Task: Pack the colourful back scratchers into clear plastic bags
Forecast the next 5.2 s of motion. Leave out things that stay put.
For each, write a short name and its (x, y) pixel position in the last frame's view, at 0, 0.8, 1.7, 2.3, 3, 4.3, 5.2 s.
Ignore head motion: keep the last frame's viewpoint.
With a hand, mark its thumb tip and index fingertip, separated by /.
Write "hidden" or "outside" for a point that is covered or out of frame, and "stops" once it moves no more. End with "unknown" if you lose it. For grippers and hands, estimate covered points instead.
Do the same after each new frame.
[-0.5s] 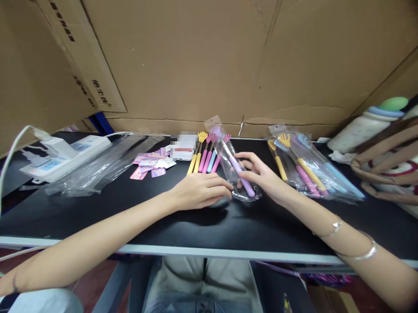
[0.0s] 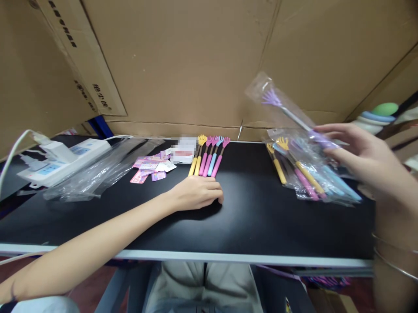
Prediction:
purple back scratcher in clear bag: (299, 121) (325, 171) stops
clear plastic bag: hidden hidden hidden hidden (120, 158) (224, 177) (219, 183)
left hand: (218, 195)/(219, 201) (217, 193)/(220, 199) (183, 157)/(187, 160) unknown
right hand: (319, 147)/(313, 130) (336, 182)/(325, 171) (238, 173)/(234, 176) (244, 177)/(237, 177) (245, 178)/(237, 178) (243, 174)/(228, 166) (232, 190)/(225, 180)

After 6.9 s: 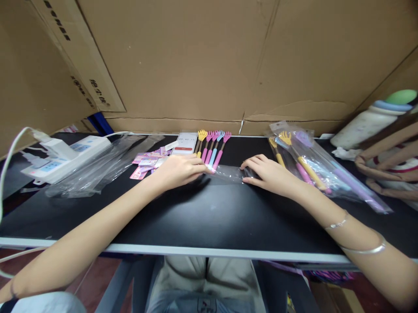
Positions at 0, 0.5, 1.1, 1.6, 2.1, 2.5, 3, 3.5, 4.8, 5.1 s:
clear plastic bag: (212, 171) (203, 164) (201, 155) (212, 143) (231, 156) (232, 162) (234, 162) (221, 165) (223, 156) (214, 161)
left hand: (203, 172)/(208, 171) (184, 154)/(185, 154) (181, 145)/(184, 145) (194, 146)/(198, 146) (213, 167)/(214, 159) (221, 185)/(226, 172) (222, 184)/(227, 176) (224, 197)/(230, 188) (197, 162)/(197, 159) (193, 164)/(193, 162)
right hand: (243, 179)/(243, 171) (247, 178)/(244, 170) (249, 175)/(245, 168) (248, 167)/(243, 164) (237, 175)/(227, 165) (233, 176)/(226, 153) (234, 175)/(227, 154) (230, 179)/(221, 173) (246, 154)/(238, 159) (256, 141)/(244, 156)

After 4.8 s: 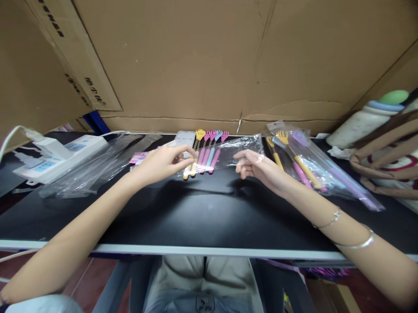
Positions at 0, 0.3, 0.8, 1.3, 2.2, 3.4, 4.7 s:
clear plastic bag: (221, 155) (211, 160) (196, 160) (185, 170) (177, 175) stops
left hand: (194, 161)/(195, 158) (190, 163)/(191, 161) (206, 175)/(209, 154) (215, 184)/(222, 161) (217, 188)/(220, 168) (211, 178)/(217, 166) (212, 181)/(215, 168)
right hand: (243, 153)/(236, 158) (253, 140)/(242, 155) (229, 171)/(235, 169) (229, 173)/(232, 170) (225, 180)/(214, 177) (232, 169)/(213, 169) (220, 187)/(208, 171)

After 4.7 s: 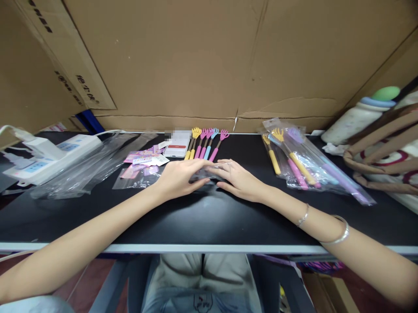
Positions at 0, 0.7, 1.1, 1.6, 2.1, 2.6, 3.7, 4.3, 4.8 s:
pink back scratcher: (216, 150) (223, 153) (226, 157) (234, 162) (241, 157) (251, 164) (241, 170) (230, 172) (229, 170)
right hand: (216, 184)/(204, 169) (220, 175)/(216, 172) (232, 165)/(230, 161) (241, 167)/(240, 161) (247, 162)/(246, 159) (253, 163)/(260, 169) (243, 168)/(248, 173) (232, 171)/(234, 173) (229, 171)/(230, 172)

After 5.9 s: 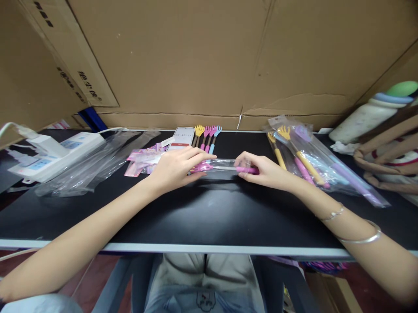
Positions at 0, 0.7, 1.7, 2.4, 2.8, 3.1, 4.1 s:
clear plastic bag: (186, 164) (189, 165) (188, 164) (191, 168) (190, 168) (191, 168) (195, 172)
pink back scratcher: (232, 169) (231, 167) (226, 165) (211, 167) (206, 168) (201, 168) (195, 172)
left hand: (206, 171)/(212, 158) (208, 176)/(213, 157) (197, 165)/(204, 158) (194, 169)/(207, 162) (193, 168)/(204, 162) (195, 169)/(206, 163) (200, 174)/(211, 169)
right hand: (239, 175)/(236, 168) (237, 173)/(236, 168) (248, 169)/(250, 170) (238, 175)/(237, 172) (251, 172)/(244, 169) (245, 172)/(238, 169) (237, 173)/(223, 171)

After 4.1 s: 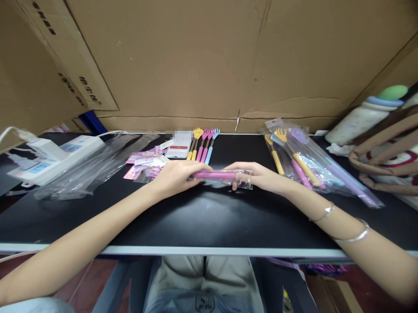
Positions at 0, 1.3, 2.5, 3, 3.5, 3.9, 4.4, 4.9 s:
clear plastic bag: (193, 174) (186, 167) (210, 175) (211, 172) (215, 169) (215, 165) stops
pink back scratcher: (193, 174) (188, 169) (211, 171) (211, 166) (213, 162) stops
left hand: (198, 176)/(209, 171) (206, 173)/(207, 168) (206, 173)/(211, 175) (201, 174)/(210, 168) (216, 193)/(216, 176) (218, 193)/(216, 178) (218, 197)/(218, 179) (216, 186)/(213, 186)
right hand: (233, 175)/(221, 173) (233, 171)/(224, 171) (227, 189)/(217, 179) (225, 191)/(215, 182) (224, 191)/(221, 177) (223, 198)/(221, 179) (224, 183)/(232, 184) (223, 182)/(230, 182)

